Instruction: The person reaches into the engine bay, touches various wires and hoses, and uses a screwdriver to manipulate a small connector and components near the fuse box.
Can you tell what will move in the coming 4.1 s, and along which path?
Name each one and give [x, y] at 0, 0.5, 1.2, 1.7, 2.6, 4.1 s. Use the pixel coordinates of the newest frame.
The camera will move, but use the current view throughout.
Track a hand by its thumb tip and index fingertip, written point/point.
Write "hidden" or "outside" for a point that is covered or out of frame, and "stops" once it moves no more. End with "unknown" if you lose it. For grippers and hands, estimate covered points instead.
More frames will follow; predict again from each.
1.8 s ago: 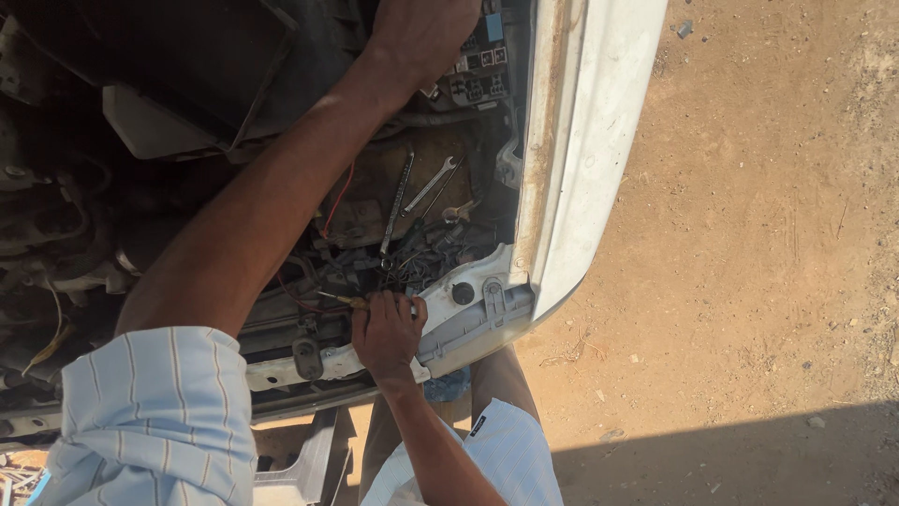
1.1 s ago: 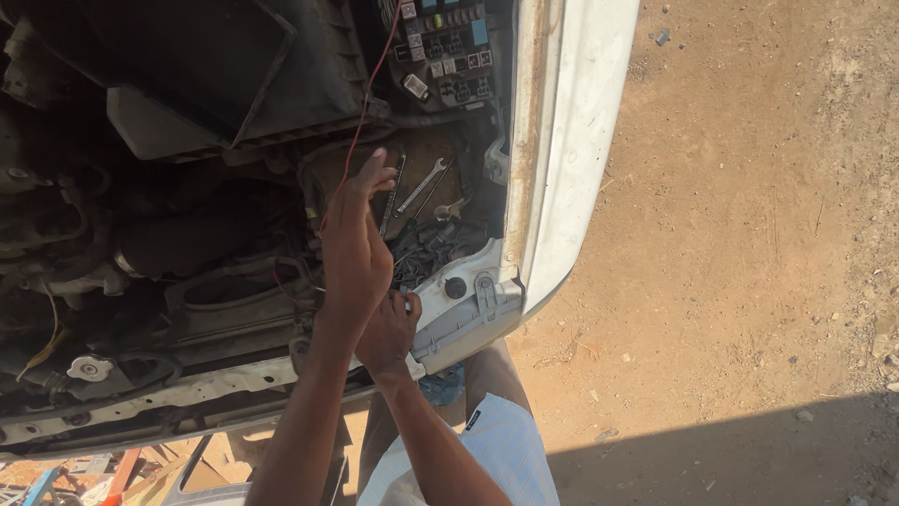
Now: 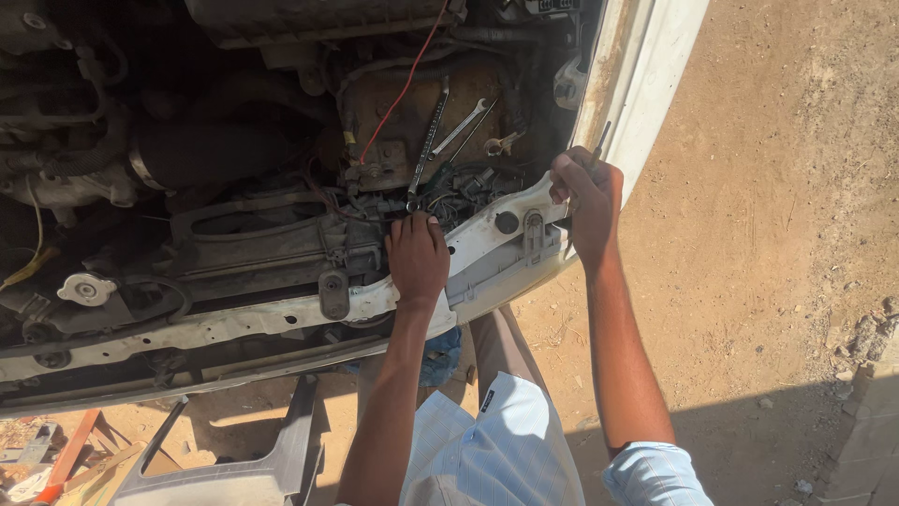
yellow-handled screwdriver: [593, 159] [610, 68] outside outside outside [615, 49]
left hand: [432, 219]/[431, 223] [418, 204]/[419, 215] [424, 214]/[421, 220] [421, 213]/[416, 216] [419, 215]/[409, 218] [422, 208]/[412, 212]
right hand: [566, 161]/[556, 179] [581, 54]/[599, 68] outside outside outside [630, 14]/outside

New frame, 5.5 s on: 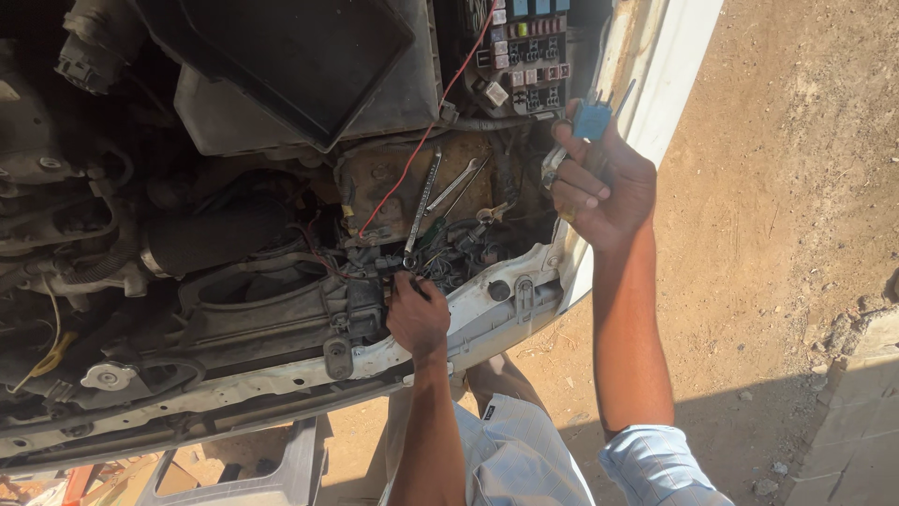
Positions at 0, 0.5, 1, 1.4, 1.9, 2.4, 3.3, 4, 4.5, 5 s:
yellow-handled screwdriver: [601, 143] [625, 78] [652, 6] [565, 104] [531, 74] [531, 72] [601, 94] [538, 64] [523, 69] [521, 84]

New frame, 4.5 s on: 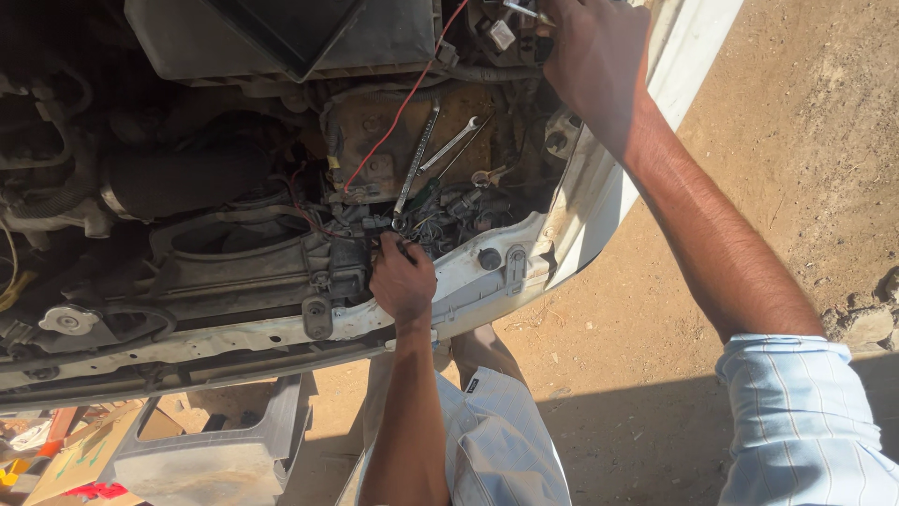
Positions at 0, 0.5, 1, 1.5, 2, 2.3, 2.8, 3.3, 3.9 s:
yellow-handled screwdriver: [542, 18] [539, 36] [521, 26] [529, 18] [534, 34] [543, 28] [507, 142] [463, 278] [346, 402]
small pink cartridge fuse: hidden hidden hidden hidden hidden hidden hidden [432, 273] [298, 424]
left hand: [407, 246]/[399, 243] [409, 242]/[400, 241] [410, 243]/[401, 239] [410, 242]/[401, 241] [409, 240]/[399, 238] [412, 239]/[400, 235] [408, 240]/[397, 241] [402, 247]/[388, 248] [277, 446]/[252, 425]
right hand: [570, 37]/[550, 15] [538, 42]/[542, 17] [555, 40]/[537, 20] [545, 42]/[526, 13] [550, 45]/[534, 20] [539, 35]/[540, 14] [612, 13]/[601, 11] [445, 286]/[434, 255] [310, 415]/[296, 391]

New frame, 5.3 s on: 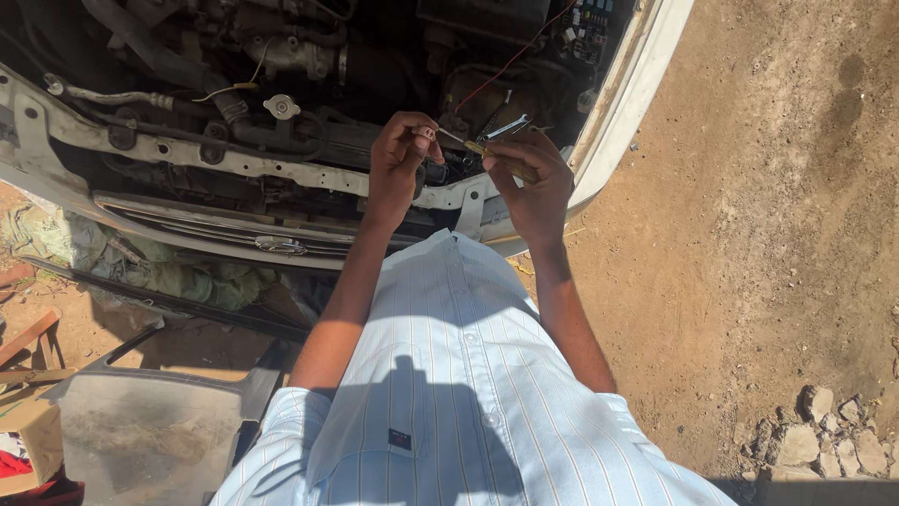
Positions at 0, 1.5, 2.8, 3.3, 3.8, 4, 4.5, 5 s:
yellow-handled screwdriver: [486, 152] [473, 181] [457, 177] [453, 181] [447, 177] [444, 180] stops
small pink cartridge fuse: [426, 134] [420, 165] [400, 155] [409, 167] [406, 165] [402, 164] stops
left hand: [431, 137]/[436, 131] [426, 163]/[431, 161] [401, 154]/[410, 153] [414, 165]/[418, 162] [400, 165]/[411, 160] [397, 163]/[407, 159] [396, 163]/[404, 163] [389, 164]/[395, 163]
right hand: [484, 164]/[487, 148] [470, 185]/[472, 174] [451, 186]/[453, 171] [452, 182]/[453, 174] [450, 184]/[444, 176] [445, 189]/[444, 177] [436, 198]/[438, 173] [435, 182]/[429, 171]

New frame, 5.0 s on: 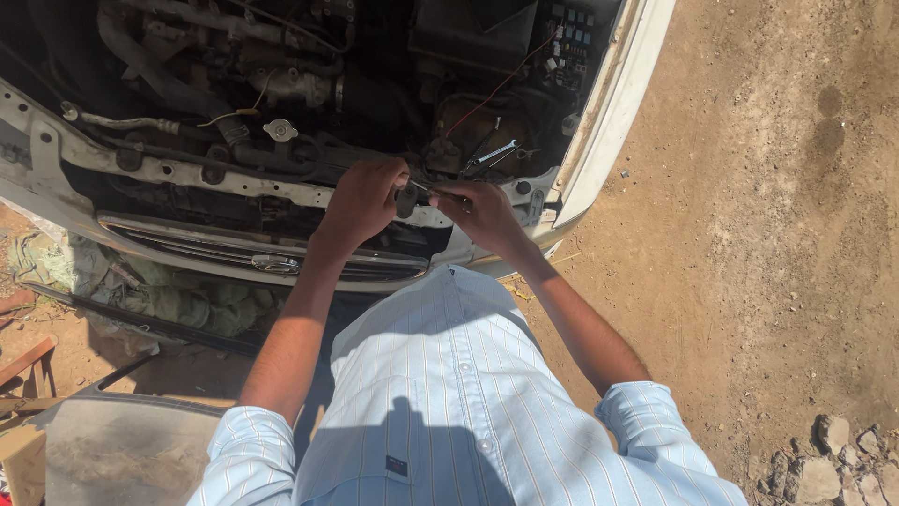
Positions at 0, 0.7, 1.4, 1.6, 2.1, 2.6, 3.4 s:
yellow-handled screwdriver: [438, 195] [419, 216] [440, 234] [435, 221] [415, 199] [439, 189] [452, 157]
small pink cartridge fuse: [403, 179] [383, 197] [412, 211] [403, 200] [388, 176] [397, 181] [436, 156]
left hand: [392, 184]/[397, 184] [379, 202]/[383, 196] [412, 213]/[413, 214] [408, 201]/[409, 201] [395, 174]/[392, 172] [405, 181]/[401, 182] [433, 154]/[442, 151]
right hand: [434, 200]/[428, 191] [421, 203]/[418, 219] [437, 242]/[439, 232] [430, 225]/[436, 214] [411, 199]/[415, 188] [438, 194]/[436, 187] [443, 181]/[443, 177]

